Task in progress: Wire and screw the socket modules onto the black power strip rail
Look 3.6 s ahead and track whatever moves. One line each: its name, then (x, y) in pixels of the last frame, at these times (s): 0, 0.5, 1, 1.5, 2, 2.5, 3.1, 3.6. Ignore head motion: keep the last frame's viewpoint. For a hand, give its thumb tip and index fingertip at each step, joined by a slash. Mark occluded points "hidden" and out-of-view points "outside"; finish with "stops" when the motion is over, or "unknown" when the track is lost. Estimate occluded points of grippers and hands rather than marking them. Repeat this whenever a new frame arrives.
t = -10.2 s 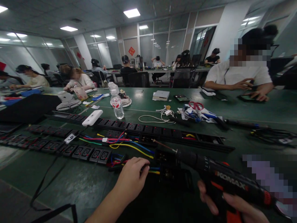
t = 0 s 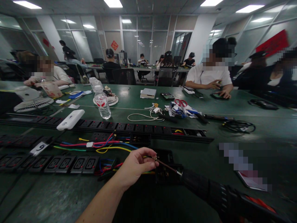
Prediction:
black and orange cordless drill: hidden hidden (225, 174) (207, 169) (211, 171) (208, 170) (210, 165) (210, 169)
black terminal module: (169, 175) (169, 175) (171, 176) (169, 181) (169, 184) (168, 183) (168, 181) (169, 184)
left hand: (158, 166)/(155, 155) (147, 164)/(149, 163) (151, 167)/(152, 172) (150, 173)/(152, 177) (147, 174)/(153, 178) (151, 171)/(155, 177) (150, 173)/(154, 180) (149, 177)/(154, 180)

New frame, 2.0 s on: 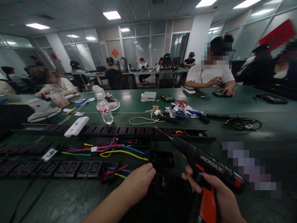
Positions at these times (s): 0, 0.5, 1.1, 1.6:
black and orange cordless drill: (209, 170) (207, 169) (207, 164) (208, 168)

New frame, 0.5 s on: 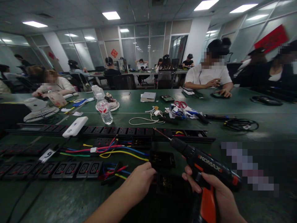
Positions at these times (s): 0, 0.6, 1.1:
right hand: (199, 171)/(188, 172) (200, 168)/(189, 165) (202, 172)/(189, 174)

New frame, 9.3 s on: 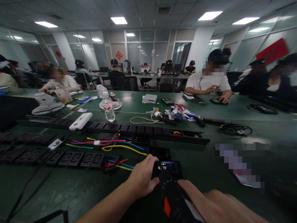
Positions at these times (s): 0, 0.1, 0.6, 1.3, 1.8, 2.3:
black and orange cordless drill: hidden hidden (172, 209) (172, 215) outside (174, 221)

